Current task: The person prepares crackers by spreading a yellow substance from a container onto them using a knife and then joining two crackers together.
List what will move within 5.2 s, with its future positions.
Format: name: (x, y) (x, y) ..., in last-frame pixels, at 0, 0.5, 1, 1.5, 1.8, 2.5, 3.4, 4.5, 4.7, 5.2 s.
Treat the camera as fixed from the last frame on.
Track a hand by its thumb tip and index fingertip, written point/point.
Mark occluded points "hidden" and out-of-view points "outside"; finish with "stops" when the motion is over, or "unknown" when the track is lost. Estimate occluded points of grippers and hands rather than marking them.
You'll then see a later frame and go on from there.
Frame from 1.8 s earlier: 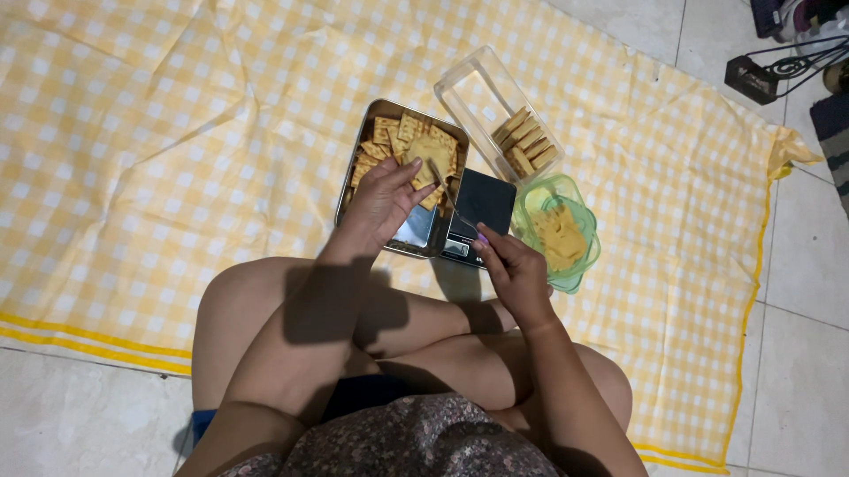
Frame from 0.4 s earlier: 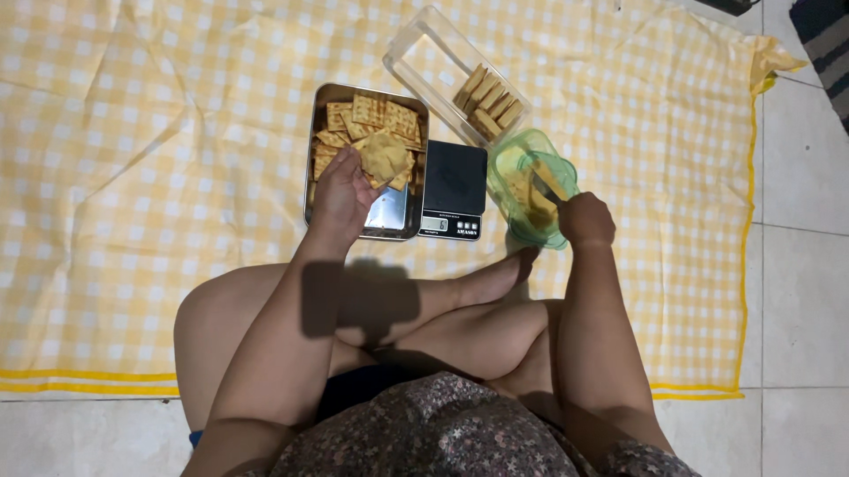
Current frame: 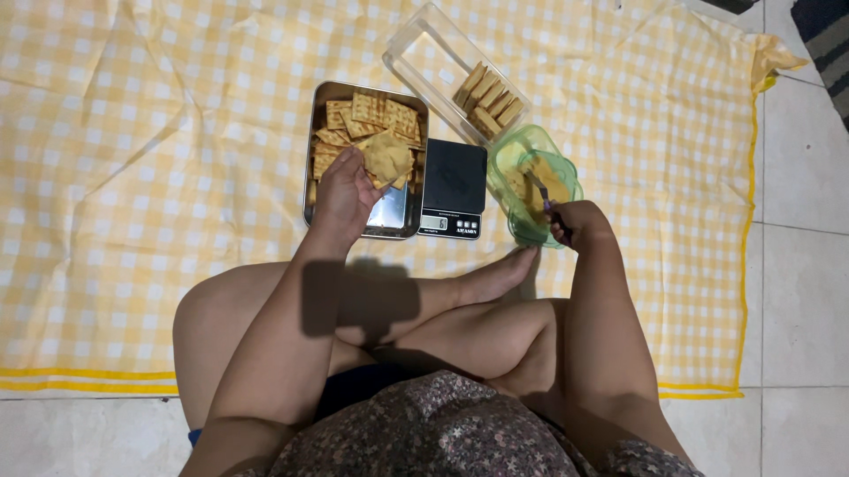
purple-handled knife: (552, 211) (540, 181) (419, 193) (429, 200) (433, 200) (524, 194) (547, 228) stops
cracker with yellow spread: (385, 158) (388, 154) (382, 148) (374, 148) (365, 143) (327, 133) (343, 141) (400, 167) (407, 169) (419, 178)
plain square cracker: hidden hidden hidden hidden hidden (382, 167) (381, 176) (410, 179) (409, 177) (414, 181)
left hand: (357, 152)/(365, 146) (358, 147)/(368, 141) (352, 151)/(362, 142) (343, 151)/(357, 139) (336, 150)/(351, 135) (273, 135)/(308, 122) (286, 125)/(324, 120) (373, 137)/(398, 142) (385, 143)/(404, 149) (425, 192)/(414, 166)
right hand: (553, 203)/(547, 218) (554, 181)/(547, 193) (440, 215)/(435, 192) (446, 221)/(444, 197) (452, 221)/(449, 196) (507, 201)/(524, 188) (398, 178)/(405, 171) (430, 183)/(438, 173) (428, 182)/(439, 172) (413, 185)/(445, 153)

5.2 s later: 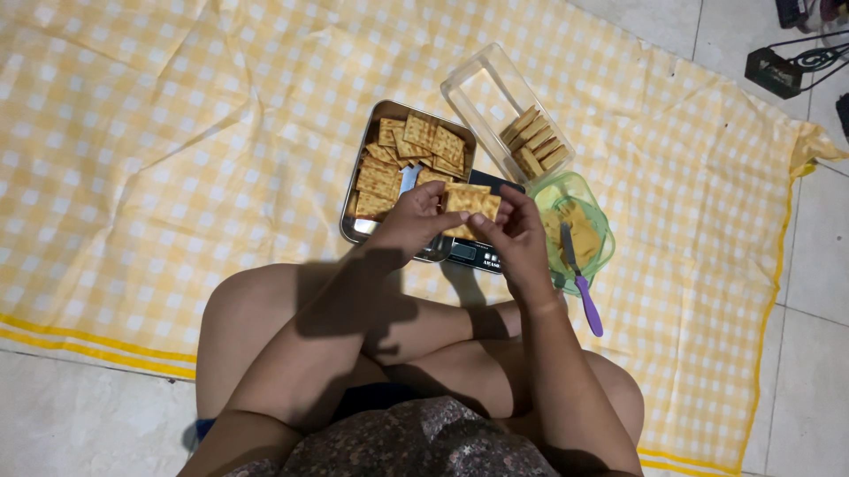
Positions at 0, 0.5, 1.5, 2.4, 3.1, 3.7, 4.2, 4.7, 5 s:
cracker with yellow spread: (468, 208) (478, 207) (476, 205) (478, 208) (480, 210) (482, 212) (477, 209) (463, 224) (463, 225)
left hand: (472, 223)/(465, 195) (474, 222)/(468, 194) (467, 220)/(467, 190) (468, 220)/(467, 196) (471, 222)/(471, 198) (472, 221)/(471, 200) (474, 214)/(467, 200) (457, 217)/(444, 219) (458, 219)/(442, 218)
right hand: (464, 215)/(497, 189) (478, 216)/(486, 196) (472, 220)/(484, 194) (471, 222)/(483, 203) (477, 222)/(485, 200) (477, 221)/(484, 208) (478, 222)/(490, 192) (473, 220)/(487, 208) (474, 222)/(490, 210)

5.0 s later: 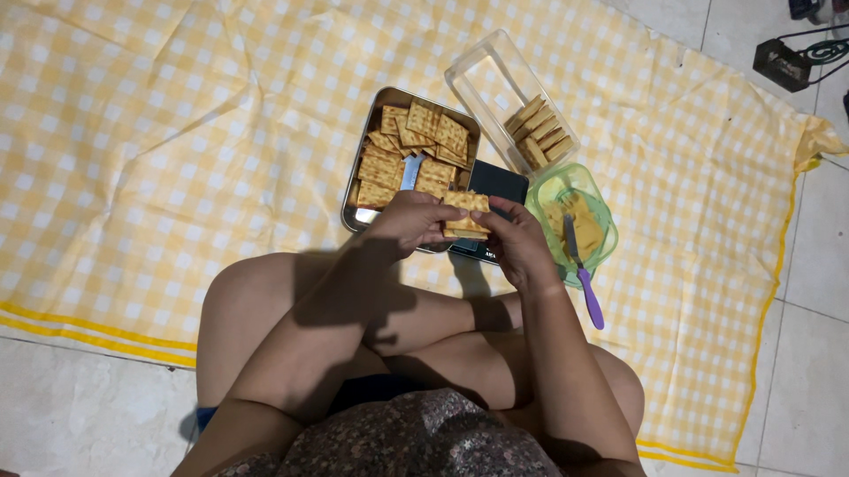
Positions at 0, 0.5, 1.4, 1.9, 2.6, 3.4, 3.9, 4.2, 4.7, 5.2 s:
cracker with yellow spread: (466, 219) (474, 210) (470, 199) (463, 199) (454, 187) (460, 191) (461, 198) stops
plain square cracker: (466, 213) (474, 210) (468, 199) (459, 196) (449, 185) (455, 190) (456, 195) stops
left hand: (461, 212)/(444, 210) (468, 210)/(454, 203) (482, 202)/(475, 189) (464, 188)/(467, 188) (454, 174)/(454, 178) (462, 181)/(460, 184) (463, 187)/(464, 192) stops
right hand: (477, 215)/(493, 203) (478, 215)/(501, 193) (470, 221)/(511, 175) (480, 226)/(493, 172) (466, 245)/(472, 192) (473, 235)/(492, 192) (491, 238)/(495, 170) (476, 251)/(481, 185) (489, 254)/(498, 183) (475, 254)/(486, 185)

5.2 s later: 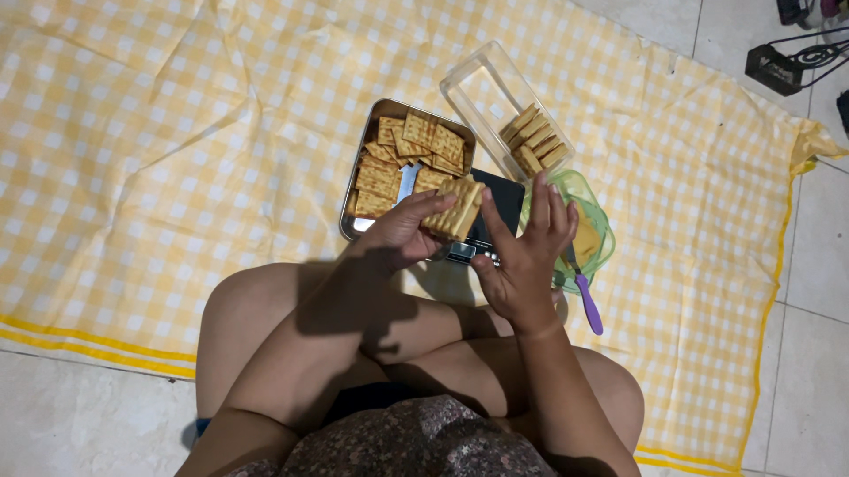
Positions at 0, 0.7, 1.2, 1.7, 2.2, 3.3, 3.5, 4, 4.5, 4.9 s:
left hand: (456, 197)/(457, 199) (452, 198)/(454, 200) (452, 199)/(451, 204) (456, 202)/(454, 209) (453, 199)/(456, 207) (449, 192)/(457, 199) (452, 189)/(455, 190) (453, 187)/(455, 196) (448, 179)/(447, 191) (458, 191)/(449, 184)
right hand: (467, 261)/(478, 194) (456, 265)/(469, 200) (521, 236)/(501, 184) (496, 248)/(483, 190) (488, 255)/(470, 202) (471, 274)/(443, 229) (501, 256)/(473, 215) (468, 241)/(484, 190) (449, 251)/(470, 197) (469, 224)/(511, 188)

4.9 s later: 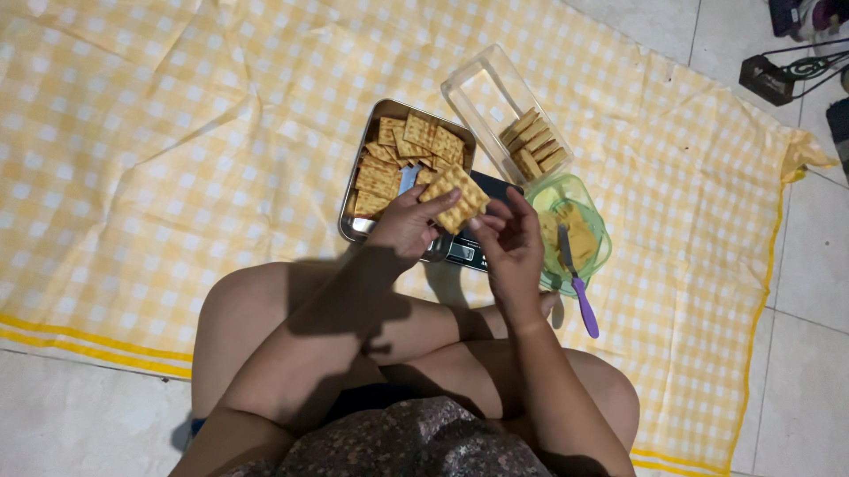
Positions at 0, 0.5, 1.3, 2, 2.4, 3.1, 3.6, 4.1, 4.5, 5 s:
cracker with yellow spread: (454, 200) (471, 209) (473, 205) (464, 201) (466, 198) (470, 198) (466, 197) (468, 196) stops
plain square cracker: (454, 199) (470, 209) (472, 206) (467, 207) (468, 204) (472, 204) (468, 205) (471, 202) stops
left hand: (461, 192)/(451, 185) (469, 208)/(461, 196) (476, 212)/(468, 198) (473, 211)/(470, 192) (467, 215)/(460, 193) (459, 218)/(462, 197) (475, 214)/(469, 195) stops
right hand: (471, 226)/(514, 190) (473, 217)/(523, 186) (482, 215)/(522, 189) (471, 220)/(487, 183) (458, 230)/(471, 191) (465, 239)/(470, 195) (473, 225)/(491, 183) (489, 221)/(505, 189) (488, 226)/(500, 184) (503, 222)/(499, 205)

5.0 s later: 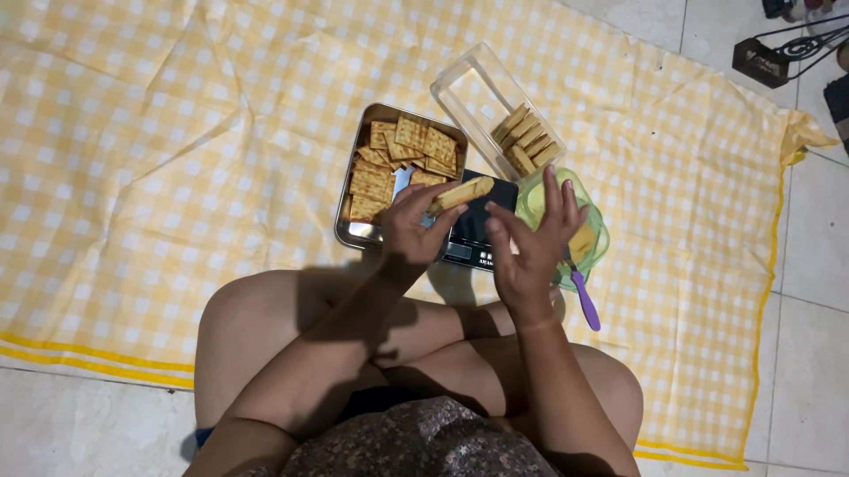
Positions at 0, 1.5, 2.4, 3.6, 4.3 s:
cracker with yellow spread: (462, 192) (459, 196) (454, 195) (478, 220) (463, 206)
plain square cracker: (464, 197) (462, 201) (456, 202) (476, 227) (458, 204)
left hand: (464, 208)/(457, 187) (453, 212)/(453, 193) (463, 212)/(451, 185) (467, 237)/(471, 206) (457, 193)/(464, 189)
right hand: (492, 219)/(488, 202) (448, 235)/(453, 193) (556, 214)/(533, 190) (479, 242)/(543, 185) (519, 230)/(508, 185)

